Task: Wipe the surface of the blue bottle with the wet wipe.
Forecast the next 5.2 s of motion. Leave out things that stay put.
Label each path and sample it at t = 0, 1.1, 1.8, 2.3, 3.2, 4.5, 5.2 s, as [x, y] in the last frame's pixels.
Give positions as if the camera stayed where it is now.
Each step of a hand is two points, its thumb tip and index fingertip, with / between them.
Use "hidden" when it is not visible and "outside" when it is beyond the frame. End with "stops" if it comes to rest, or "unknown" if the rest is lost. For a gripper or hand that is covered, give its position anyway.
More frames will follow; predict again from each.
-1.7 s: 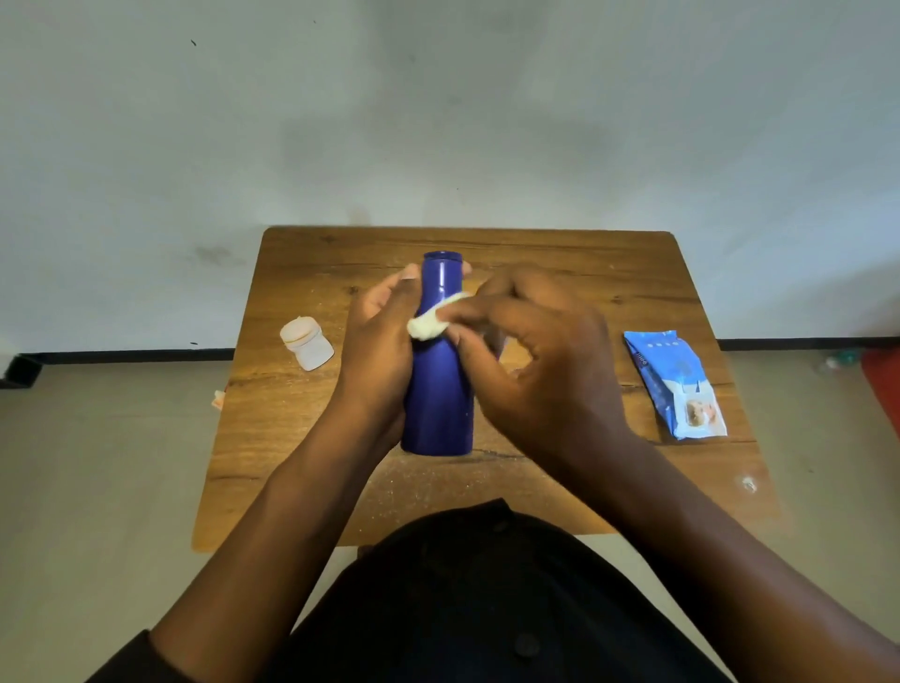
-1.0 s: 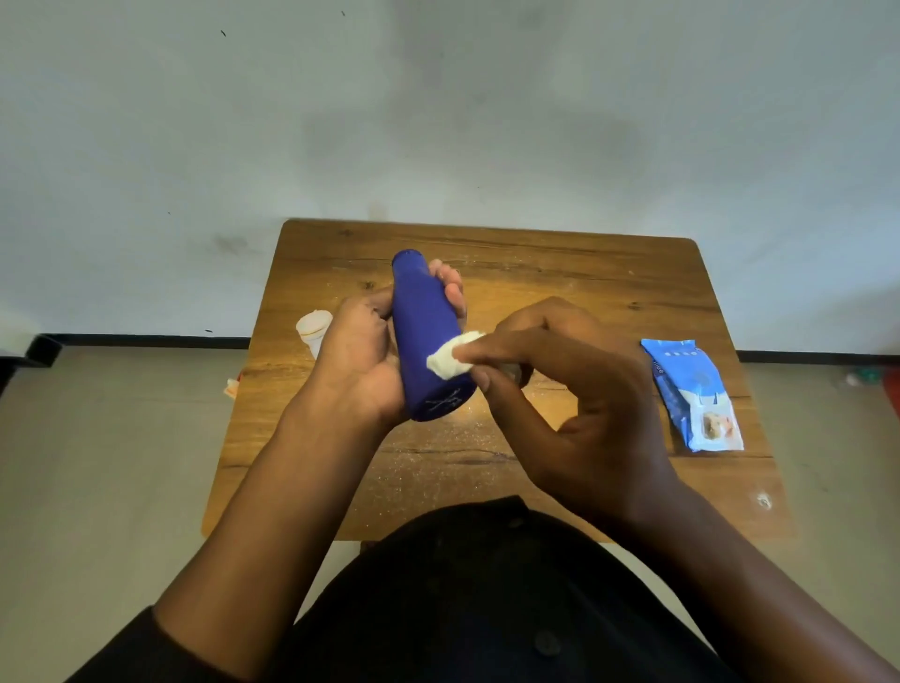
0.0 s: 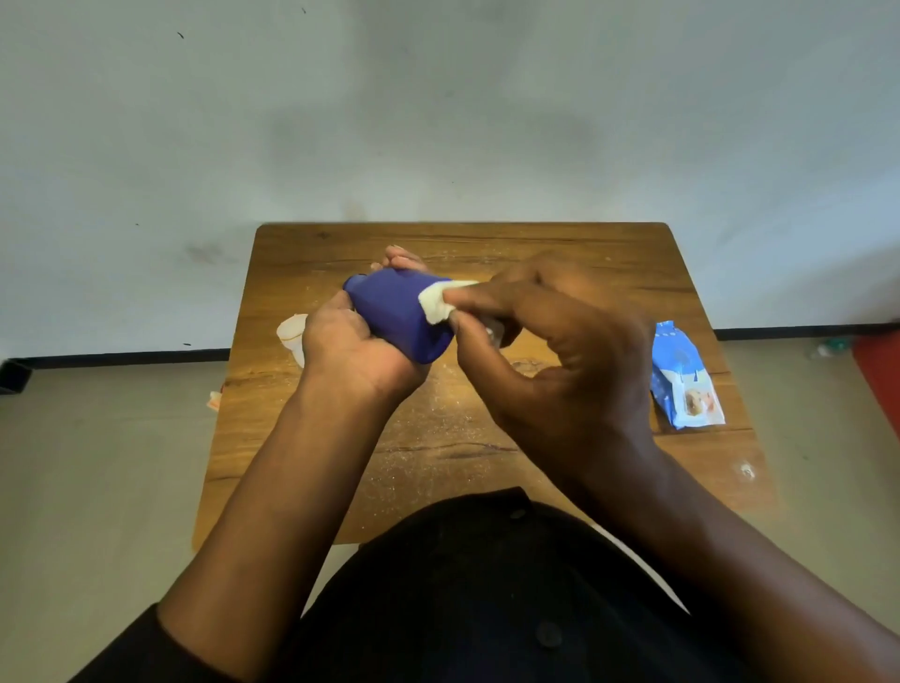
tall blue bottle: [399, 313] [440, 315] [475, 356] [465, 339] [445, 339] [466, 307] [460, 294]
white wet wipe: [442, 299] [422, 319] [455, 279] [441, 317] [438, 307] [542, 255] [502, 259]
left hand: [386, 268]/[397, 252] [401, 248]/[466, 243] [447, 263]/[506, 289] [418, 251]/[495, 259] [426, 244]/[458, 266] [485, 306]/[483, 266] [494, 300]/[486, 245]
right hand: [471, 311]/[464, 289] [455, 323]/[439, 301] [484, 278]/[480, 255] [473, 323]/[469, 300] [471, 319]/[457, 299] [554, 251]/[566, 248] [515, 267]/[507, 227]

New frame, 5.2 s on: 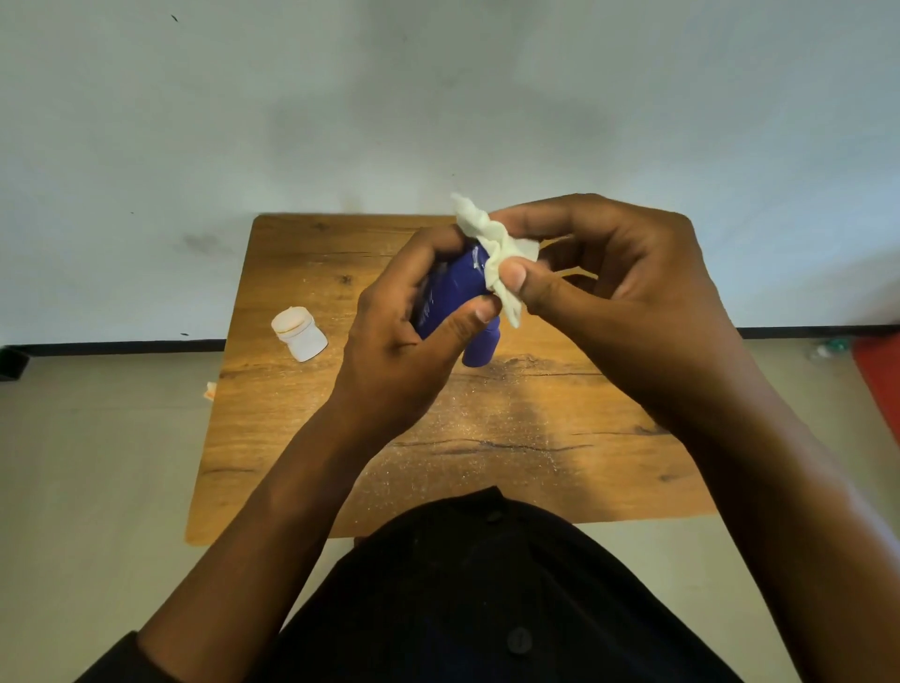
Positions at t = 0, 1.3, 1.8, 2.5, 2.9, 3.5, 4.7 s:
tall blue bottle: [453, 290] [455, 270] [461, 280] [449, 294] [454, 295] [444, 295] [436, 265]
white wet wipe: [496, 255] [524, 273] [492, 226] [501, 266] [491, 259] [482, 253] [480, 259]
left hand: [488, 297]/[481, 240] [487, 280]/[474, 216] [500, 285]/[481, 232] [513, 302]/[476, 215] [517, 309]/[452, 202] [506, 302]/[442, 207] [485, 269]/[436, 172]
right hand: [509, 263]/[502, 222] [533, 272]/[536, 254] [526, 264]/[525, 228] [528, 270]/[514, 221] [521, 253]/[500, 226] [511, 255]/[489, 225] [521, 273]/[521, 229]

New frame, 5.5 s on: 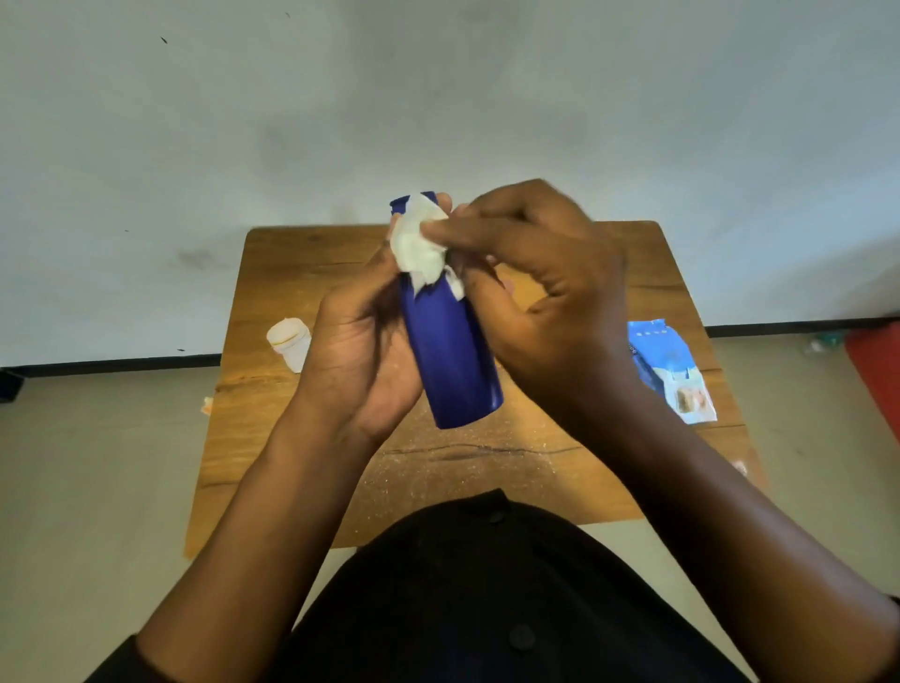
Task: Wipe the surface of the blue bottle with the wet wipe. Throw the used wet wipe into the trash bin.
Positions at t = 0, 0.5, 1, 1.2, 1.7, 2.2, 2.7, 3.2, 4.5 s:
tall blue bottle: [443, 321] [360, 314] [376, 313] [380, 308] [496, 274] [543, 282] [530, 320] stops
small blue bottle: [461, 354] [461, 354] [461, 354] [461, 354] [461, 354] [461, 354] [461, 354] [461, 354] [525, 291]
white wet wipe: [422, 245] [467, 333] [402, 326] [486, 311] [612, 308] [645, 277] [615, 309] [591, 294] [547, 298]
left hand: [414, 247]/[455, 225] [312, 272]/[343, 260] [351, 287]/[375, 276] [319, 256]/[355, 252] [528, 215]/[515, 211] [547, 274]/[561, 245] [529, 314]/[541, 296] [530, 316]/[537, 286] [476, 308]/[486, 292]
right hand: [467, 246]/[454, 218] [498, 338]/[483, 317] [440, 340]/[433, 325] [504, 321]/[495, 308] [626, 312]/[636, 276] [636, 296]/[650, 259] [616, 306]/[613, 290] [564, 300]/[568, 281] [549, 318]/[526, 294]

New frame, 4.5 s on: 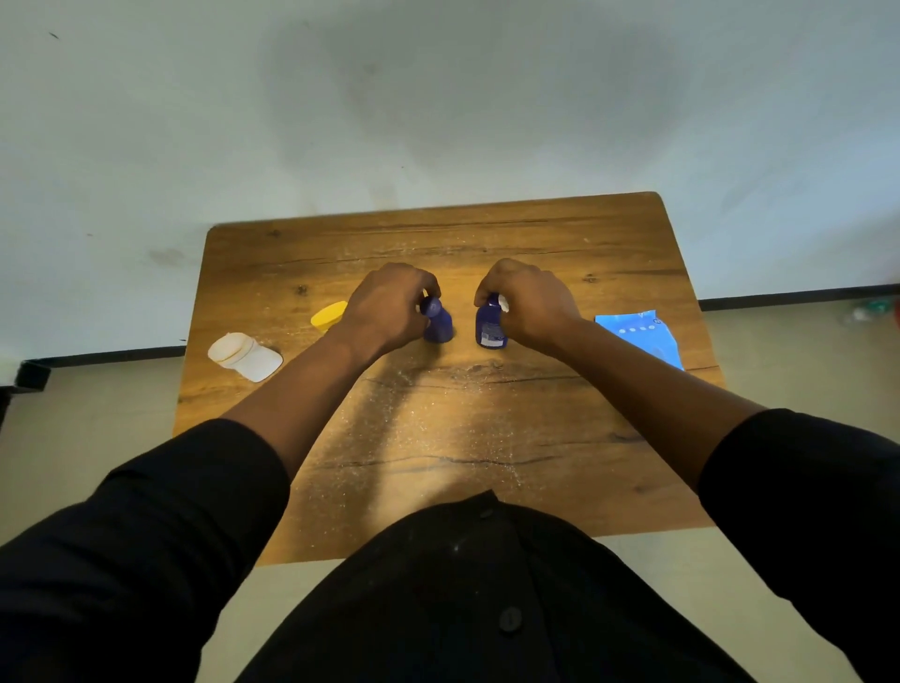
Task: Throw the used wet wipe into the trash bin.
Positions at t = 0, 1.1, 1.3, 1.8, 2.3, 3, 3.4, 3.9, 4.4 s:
white wet wipe: [503, 303] [475, 292] [400, 298] hidden hidden hidden [315, 250] [136, 390] [54, 486]
white plastic container: [245, 356] [245, 356] [245, 356] [253, 355] [297, 330] [326, 325] [316, 324] stops
yellow container: [329, 315] [329, 315] [329, 315] [330, 331] [338, 319] [358, 317] stops
left hand: [421, 318]/[435, 298] [400, 304]/[402, 263] [317, 307]/[316, 286] [240, 362]/[232, 330] [273, 330]/[284, 315] [309, 328]/[313, 290] [206, 257]/[268, 266] [131, 404]/[157, 377] [77, 476]/[69, 470]
right hand: [506, 324]/[480, 298] [453, 297]/[437, 259] [368, 306]/[356, 274] [337, 323]/[315, 289] [341, 314]/[336, 295] [355, 309]/[353, 255] [294, 261]/[299, 244] [141, 389]/[136, 381] [61, 500]/[40, 497]

